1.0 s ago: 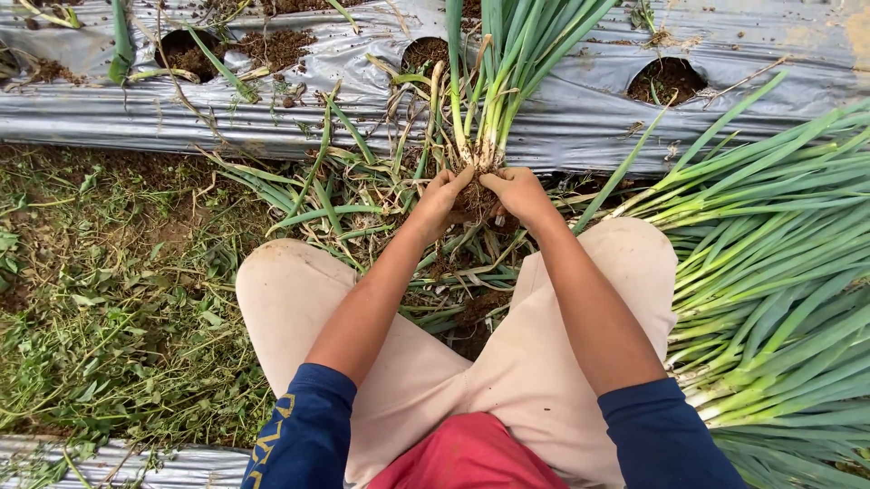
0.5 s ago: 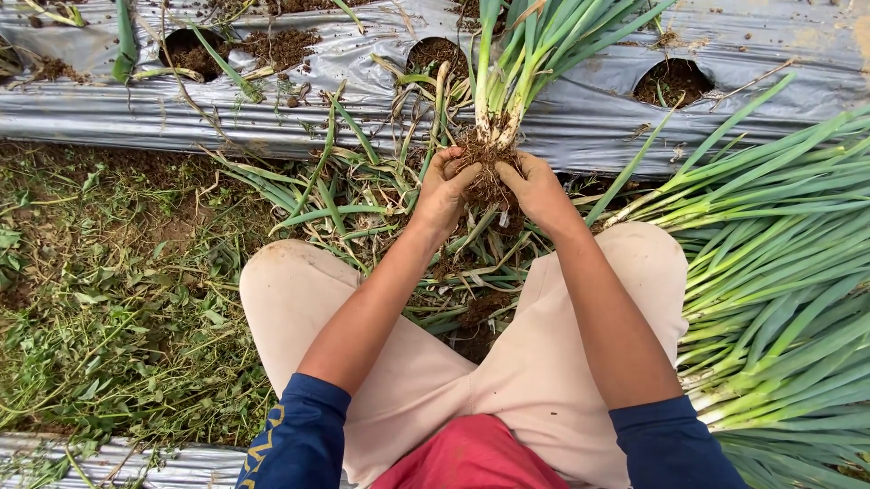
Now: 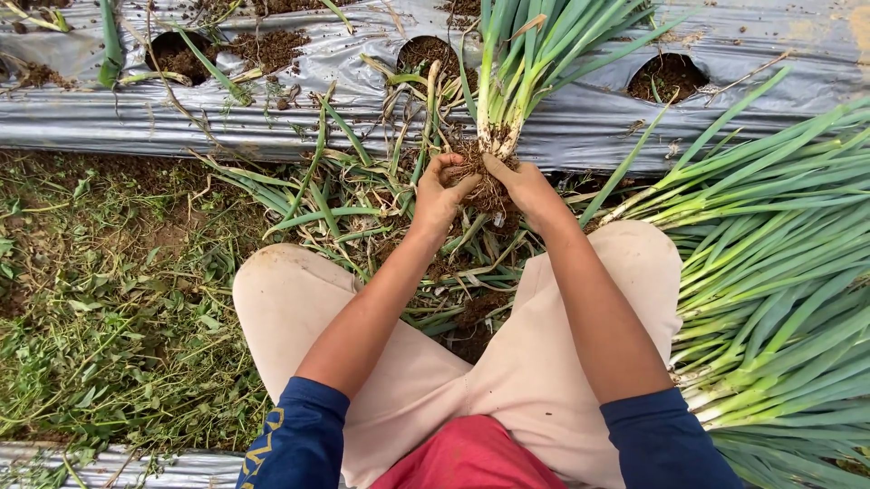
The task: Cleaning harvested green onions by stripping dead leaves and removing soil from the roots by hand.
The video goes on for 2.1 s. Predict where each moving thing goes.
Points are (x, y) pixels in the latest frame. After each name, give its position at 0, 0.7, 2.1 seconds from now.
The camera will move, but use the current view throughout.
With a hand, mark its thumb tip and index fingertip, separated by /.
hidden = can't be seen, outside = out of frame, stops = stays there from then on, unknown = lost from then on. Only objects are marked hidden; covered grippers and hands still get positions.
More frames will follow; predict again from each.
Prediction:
bunch of green onions with soil-covered roots: (508, 90) (501, 81) (487, 85)
left hand: (478, 179)/(460, 161) (474, 144)/(462, 121) (448, 139)/(444, 149)
right hand: (468, 154)/(485, 189) (484, 160)/(490, 160) (479, 180)/(498, 166)

